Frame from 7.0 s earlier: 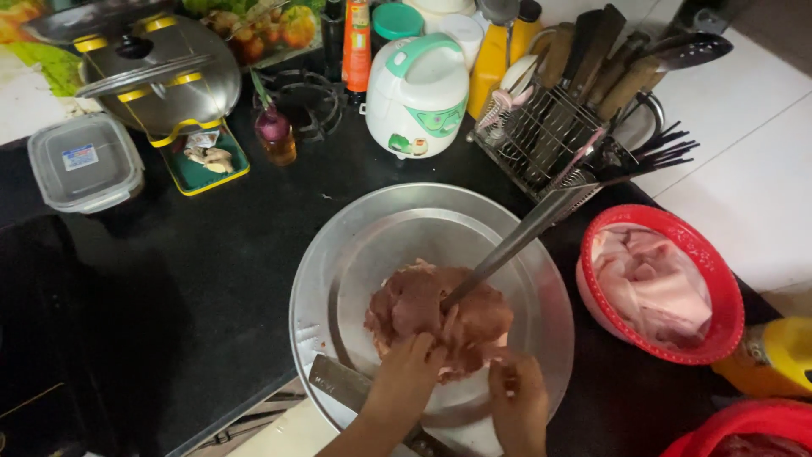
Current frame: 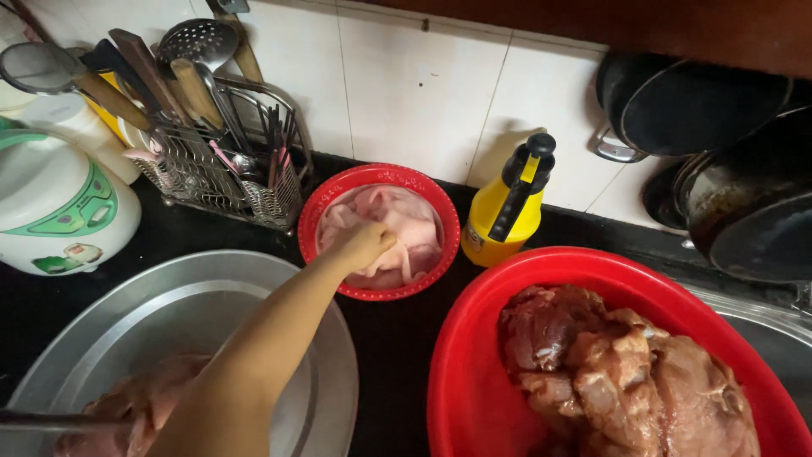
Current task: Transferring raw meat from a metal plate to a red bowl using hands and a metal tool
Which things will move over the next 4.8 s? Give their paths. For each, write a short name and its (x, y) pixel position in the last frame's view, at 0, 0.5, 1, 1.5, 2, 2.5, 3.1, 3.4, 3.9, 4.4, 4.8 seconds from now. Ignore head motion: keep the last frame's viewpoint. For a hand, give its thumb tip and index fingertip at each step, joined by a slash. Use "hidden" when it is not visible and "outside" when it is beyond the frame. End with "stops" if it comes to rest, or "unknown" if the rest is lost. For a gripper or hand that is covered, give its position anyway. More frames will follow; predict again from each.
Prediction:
large pale sheet of pork fat: (396, 239) (399, 233) (379, 306) (315, 412) (340, 343) (353, 255) (362, 184) (317, 244) stops
folded pale piece of pork fat: hidden hidden hidden hidden hidden hidden hidden hidden (417, 231) (418, 212) (392, 200)
left hand: (392, 242)/(381, 253) (429, 189)/(407, 195) (424, 171)/(391, 183) (318, 226)/(273, 243) (273, 289)/(250, 247) (305, 178)/(300, 161) (285, 357)/(310, 347) (316, 426)/(311, 436) outside/(325, 433) outside outside

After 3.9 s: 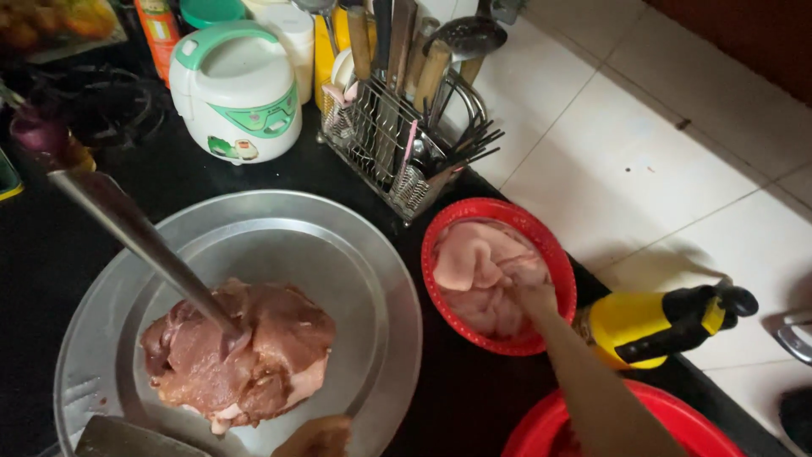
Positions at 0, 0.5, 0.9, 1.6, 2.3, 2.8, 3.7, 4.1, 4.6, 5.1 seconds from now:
folded pale piece of pork fat: (518, 286) (539, 274) (552, 263) (475, 256) stops
thin ragged sheet of pork fat: hidden hidden hidden (490, 322) (499, 311) (556, 290) outside outside outside outside
left hand: (331, 443)/(345, 418) (329, 442)/(336, 449) (331, 456)/outside outside outside outside/(305, 454) outside outside outside unknown
right hand: (509, 274)/(522, 280) (543, 246)/(555, 253) (557, 227)/(591, 222) (511, 295)/(507, 302) (496, 309)/(503, 294) (566, 276)/(556, 270) outside/(356, 446) outside outside/(164, 449) outside/(42, 368)

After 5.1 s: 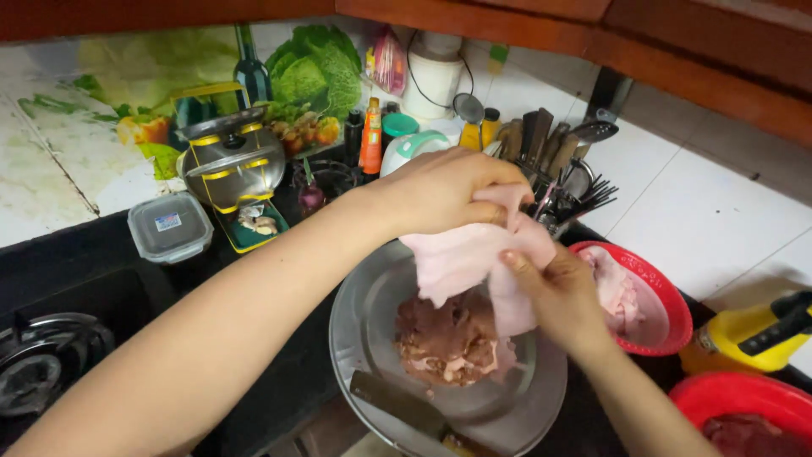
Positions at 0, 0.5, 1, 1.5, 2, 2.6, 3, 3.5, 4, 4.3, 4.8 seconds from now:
thin ragged sheet of pork fat: (476, 254) (513, 166) (444, 163) (456, 314) (439, 310) (443, 310) (440, 323) (441, 324) (450, 340) (450, 334) (450, 343)
left hand: (512, 223)/(526, 194) (528, 116)/(522, 116) (473, 109)/(464, 121) (446, 276)/(431, 284) (468, 309)/(472, 298) (444, 321)/(444, 310) (465, 344)/(460, 340) (466, 351)/(474, 335) (440, 347)/(435, 333) (446, 332)/(415, 332) (451, 350)/(458, 360)
right hand: (502, 252)/(504, 248) (548, 136)/(556, 133) (491, 149)/(495, 150) (478, 270)/(471, 269) (473, 306)/(473, 293) (511, 310)/(504, 301) (504, 329)/(508, 320) (497, 330)/(492, 327) (453, 294)/(470, 300) (446, 287)/(453, 291) (451, 298)/(456, 296)

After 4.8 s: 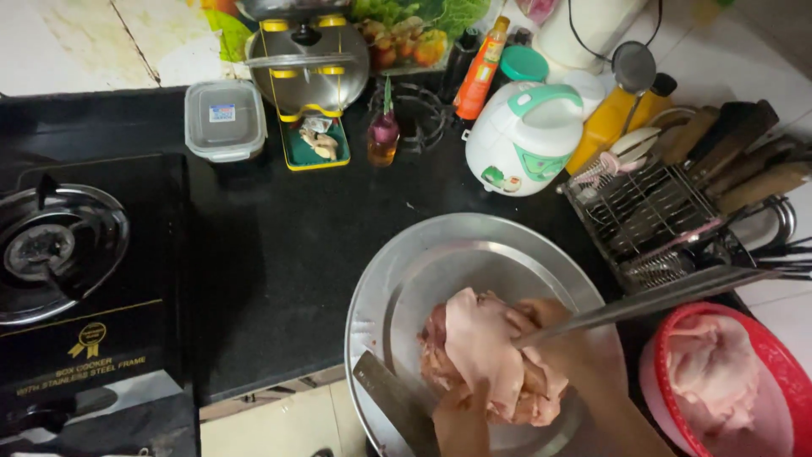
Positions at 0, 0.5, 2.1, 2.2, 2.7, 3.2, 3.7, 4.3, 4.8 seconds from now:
left hand: (483, 382)/(487, 394) (513, 379)/(497, 389) unknown
right hand: (508, 317)/(513, 313) (513, 376)/(522, 356) outside outside outside outside outside outside outside

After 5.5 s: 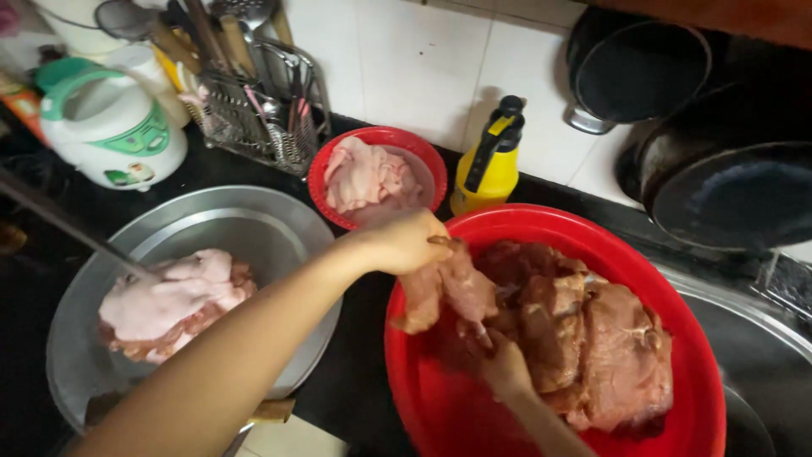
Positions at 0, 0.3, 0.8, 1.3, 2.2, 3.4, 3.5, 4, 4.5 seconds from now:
long ragged slice of raw meat: (459, 286) (435, 307) (357, 348) (77, 332) outside (155, 290) (149, 291) (137, 295) (121, 235)
left hand: (447, 252)/(426, 262) (400, 260)/(395, 263) (281, 341)/(302, 359) outside/(16, 367) outside (116, 323)/(98, 315) (117, 323)/(91, 316) (117, 327)/(78, 308) (79, 250)/(49, 233)
right hand: (470, 346)/(473, 342) (482, 348)/(479, 347) (408, 336)/(398, 332) (193, 309)/(195, 301) outside (216, 301)/(233, 285) (209, 303)/(224, 298) (182, 303)/(194, 293) (184, 219)/(190, 206)

